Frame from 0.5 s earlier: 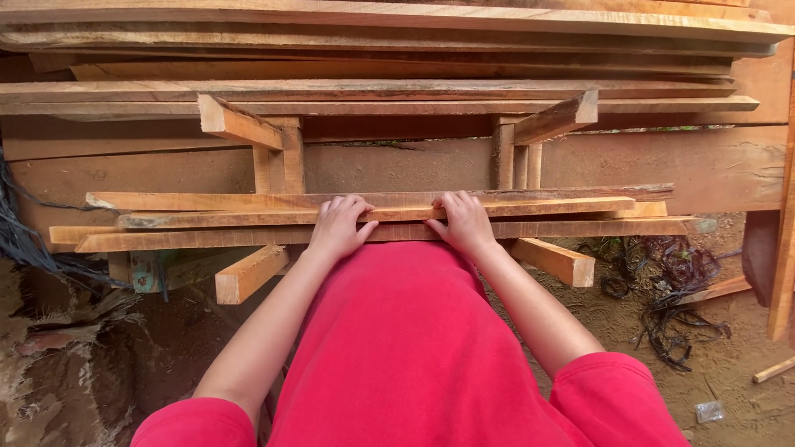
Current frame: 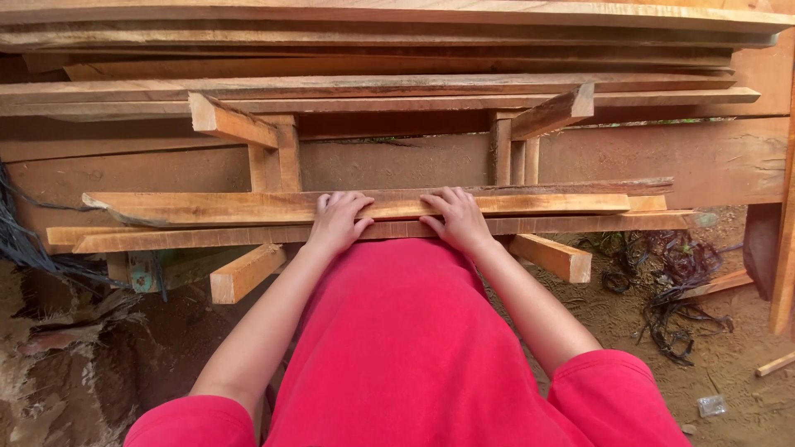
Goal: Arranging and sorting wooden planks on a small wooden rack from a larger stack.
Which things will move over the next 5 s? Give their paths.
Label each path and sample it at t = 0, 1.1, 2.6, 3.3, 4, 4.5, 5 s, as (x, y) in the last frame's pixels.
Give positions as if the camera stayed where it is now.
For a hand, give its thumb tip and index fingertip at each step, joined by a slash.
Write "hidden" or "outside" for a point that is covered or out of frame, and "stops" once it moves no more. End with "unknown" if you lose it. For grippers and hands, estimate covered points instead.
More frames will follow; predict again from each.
left hand: (369, 222)/(370, 201) (375, 214)/(374, 202) (370, 189)/(355, 192) (371, 22)/outside outside outside outside
right hand: (424, 219)/(424, 198) (420, 209)/(423, 196) (403, 204)/(419, 186) (441, 18)/outside outside outside outside

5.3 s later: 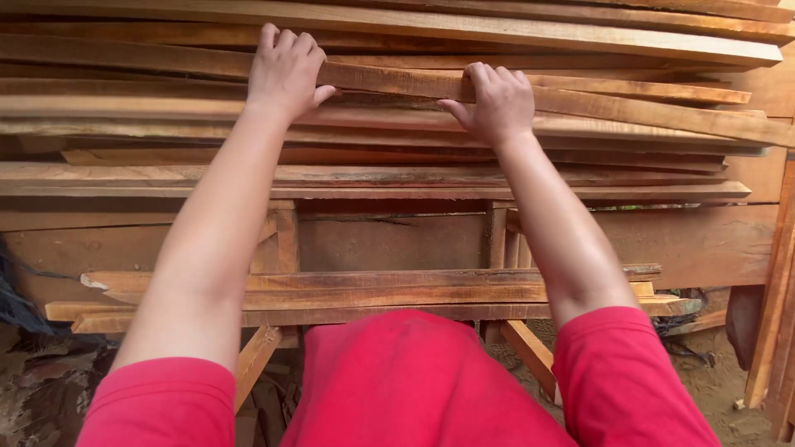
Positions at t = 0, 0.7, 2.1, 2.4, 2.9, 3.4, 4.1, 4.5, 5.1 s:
long narrow orange-brown plank: (391, 81) (396, 272) (383, 247) (383, 257) (379, 262) (378, 278) stops
left hand: (331, 84)/(312, 51) (309, 309)/(298, 283) (359, 250)/(344, 242) (358, 259)/(345, 250) (351, 258)/(343, 255) (359, 295)/(349, 272) (357, 288)/(351, 269) (360, 288)/(354, 268) (367, 289)/(359, 265)
right hand: (438, 94)/(474, 70) (463, 308)/(476, 278) (421, 253)/(432, 242) (420, 262)/(431, 251) (418, 267)/(438, 262) (417, 290)/(426, 273) (413, 288)/(420, 269) (409, 299)/(419, 268) (410, 302)/(422, 265)

